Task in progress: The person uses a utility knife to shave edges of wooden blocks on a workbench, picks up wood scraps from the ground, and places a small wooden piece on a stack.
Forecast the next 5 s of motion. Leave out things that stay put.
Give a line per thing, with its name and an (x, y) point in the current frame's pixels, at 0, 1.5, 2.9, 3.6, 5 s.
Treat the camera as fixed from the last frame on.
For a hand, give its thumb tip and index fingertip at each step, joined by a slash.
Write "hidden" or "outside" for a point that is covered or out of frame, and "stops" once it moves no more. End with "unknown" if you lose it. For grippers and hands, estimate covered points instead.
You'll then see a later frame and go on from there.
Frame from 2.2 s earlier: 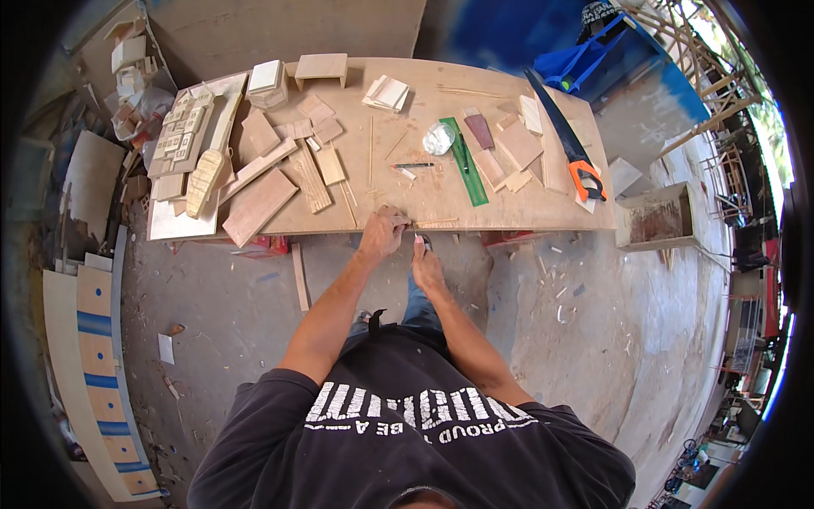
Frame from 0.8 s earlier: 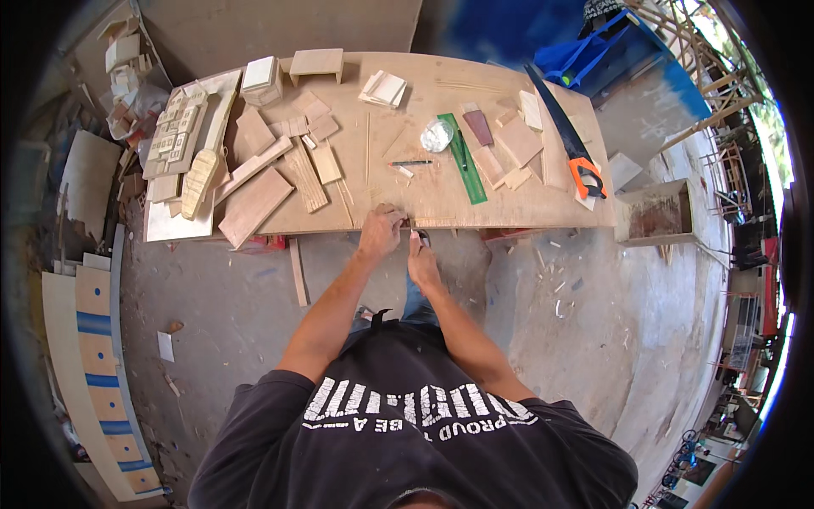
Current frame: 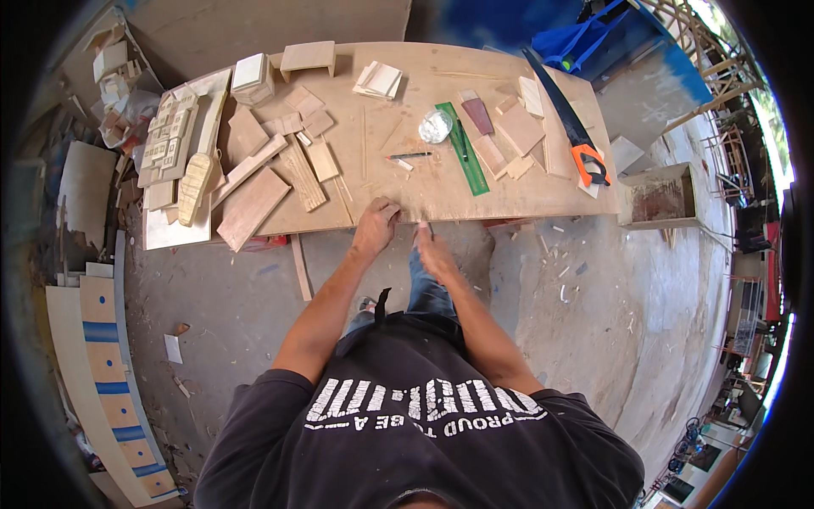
red utility knife: (422, 228) (503, 345) (470, 299) (468, 284) (500, 247)
thin wooden stick: hidden hidden (445, 257) (435, 252) (462, 258)
left hand: (397, 216)/(400, 210) (373, 197)/(373, 193) (423, 278)/(420, 279) (433, 257)/(430, 259) (445, 266)/(448, 270)
right hand: (422, 223)/(421, 247) (504, 336)/(495, 353) (465, 292)/(462, 299) (463, 280)/(460, 285) (479, 248)/(476, 252)

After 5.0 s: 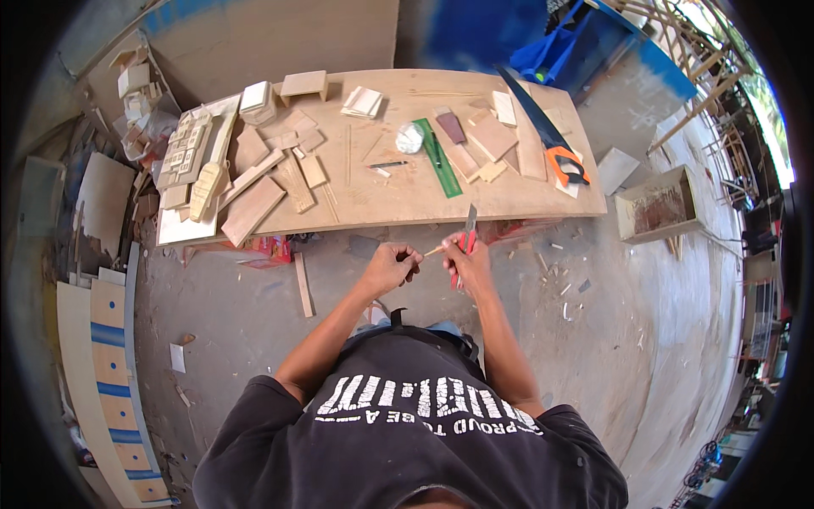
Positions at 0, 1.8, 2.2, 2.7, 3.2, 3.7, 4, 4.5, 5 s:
red utility knife: (468, 239) (405, 205) (411, 200) (406, 196) (422, 194) (424, 202) (424, 198) (416, 197) (407, 192)
thin wooden stick: (432, 251) hidden hidden (383, 204) (385, 204) (402, 209) stops
left hand: (416, 259)/(420, 262) (359, 213)/(357, 211) (360, 206)/(359, 204) (370, 196)/(374, 199) (365, 208)/(367, 209) (400, 216)/(403, 216) (399, 211)/(404, 213) (391, 215)/(399, 216) (392, 212)/(400, 210)
right hand: (447, 240)/(446, 245) (407, 209)/(406, 204) (409, 202)/(405, 194) (394, 207)/(398, 208) (405, 202)/(408, 204) (408, 204)/(407, 210) (407, 200)/(405, 203) (399, 200)/(397, 204) (397, 201)/(400, 207)

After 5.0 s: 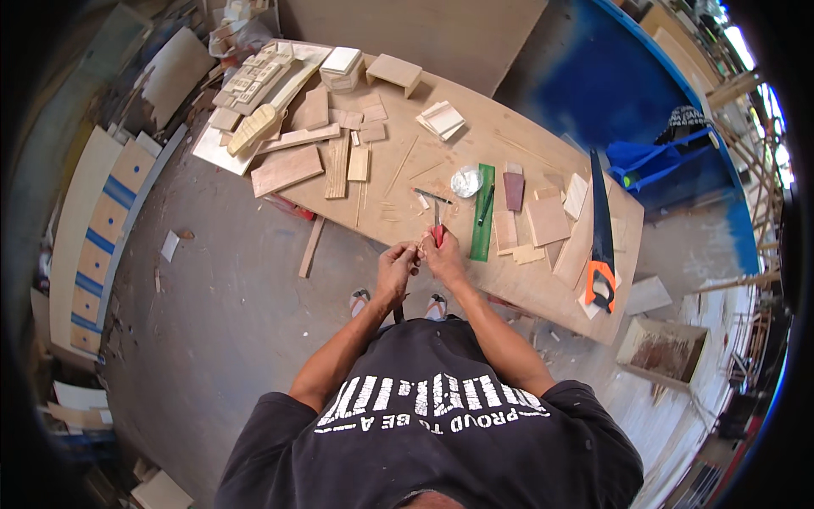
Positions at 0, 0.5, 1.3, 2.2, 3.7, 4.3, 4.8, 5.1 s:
red utility knife: (438, 232) (503, 201) (423, 231) (424, 234) (409, 230) stops
thin wooden stick: (417, 248) (413, 253) (399, 228) (402, 229) (401, 233) (398, 234) (398, 237) hidden
left hand: (412, 244)/(421, 246) (413, 248)/(415, 243) (383, 220)/(382, 216) (389, 227)/(389, 226) (397, 238)/(397, 234) (398, 241)/(399, 233) (397, 238)/(396, 233) (365, 215)/(362, 216)
right hand: (424, 235)/(424, 241) (496, 198)/(495, 199) (422, 234)/(422, 231) (430, 241)/(423, 232) (408, 234)/(411, 230) stops

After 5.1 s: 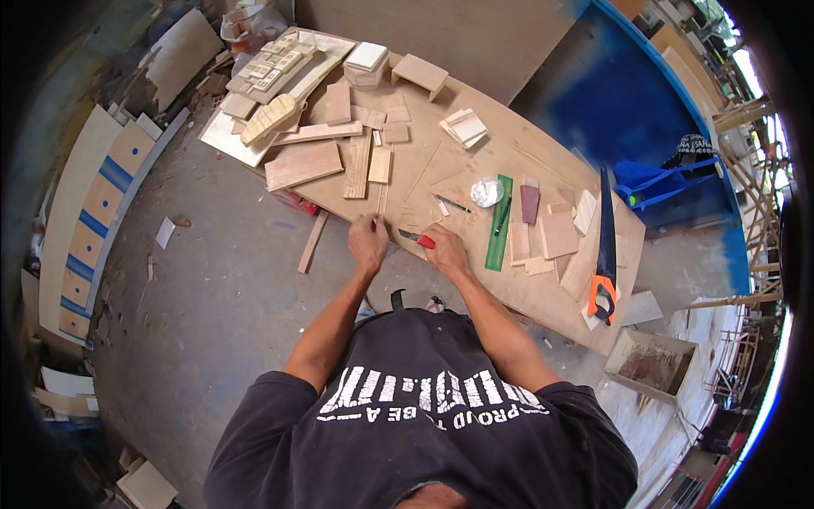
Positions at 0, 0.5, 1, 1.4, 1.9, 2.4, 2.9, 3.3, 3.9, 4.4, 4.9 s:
red utility knife: (424, 241) (423, 242) (428, 244) (428, 235) (427, 234) (428, 235) (426, 238) (425, 240) (424, 241) (423, 244) (437, 228)
small pale rectangular wood block: (380, 165) (385, 165) (369, 204) (413, 247) (414, 240) (390, 221) (388, 178) (386, 170) stops
thin wooden stick: hidden hidden hidden hidden hidden hidden hidden hidden (412, 252) (417, 251) (422, 239)
left hand: (381, 218)/(377, 218) (385, 177)/(375, 177) (375, 217)/(368, 209) (416, 254)/(412, 238) (416, 251)/(413, 237) (386, 226)/(377, 221) (373, 182)/(369, 177) (402, 247)/(397, 244) (409, 254)/(409, 253) (411, 250)/(408, 248) (413, 239)/(409, 253)

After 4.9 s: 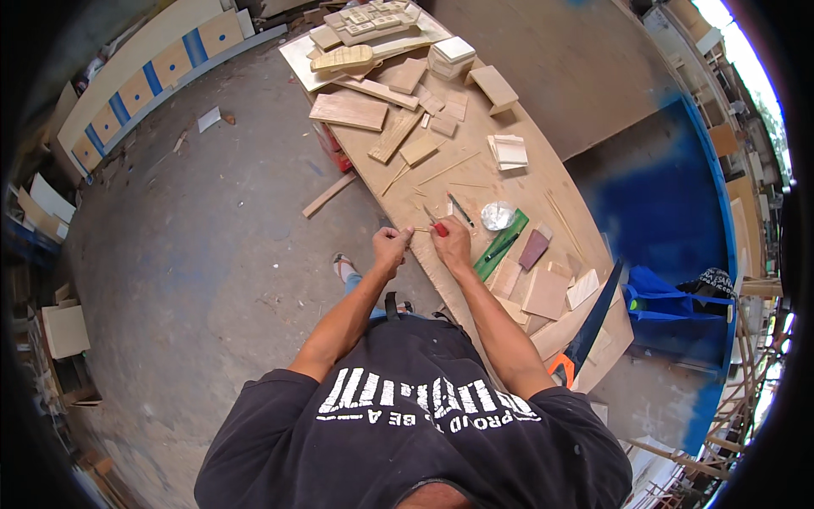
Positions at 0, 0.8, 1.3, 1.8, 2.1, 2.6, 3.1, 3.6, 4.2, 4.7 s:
red utility knife: (438, 227) (425, 222) stops
small pale rectangular wood block: (418, 150) (418, 150) (418, 150) (418, 150) (418, 150) (422, 150) (349, 167) (407, 239) (409, 241) (371, 177)
left hand: (411, 226)/(401, 237) (409, 226)/(402, 238) (411, 229)/(401, 237) (405, 228)/(401, 237) (378, 212)/(376, 219) (414, 155)/(411, 150) (361, 173)/(356, 170) (410, 246)/(407, 232) (412, 246)/(409, 232) (377, 183)/(368, 174)
right hand: (431, 228)/(435, 225) (421, 226)/(425, 223) stops

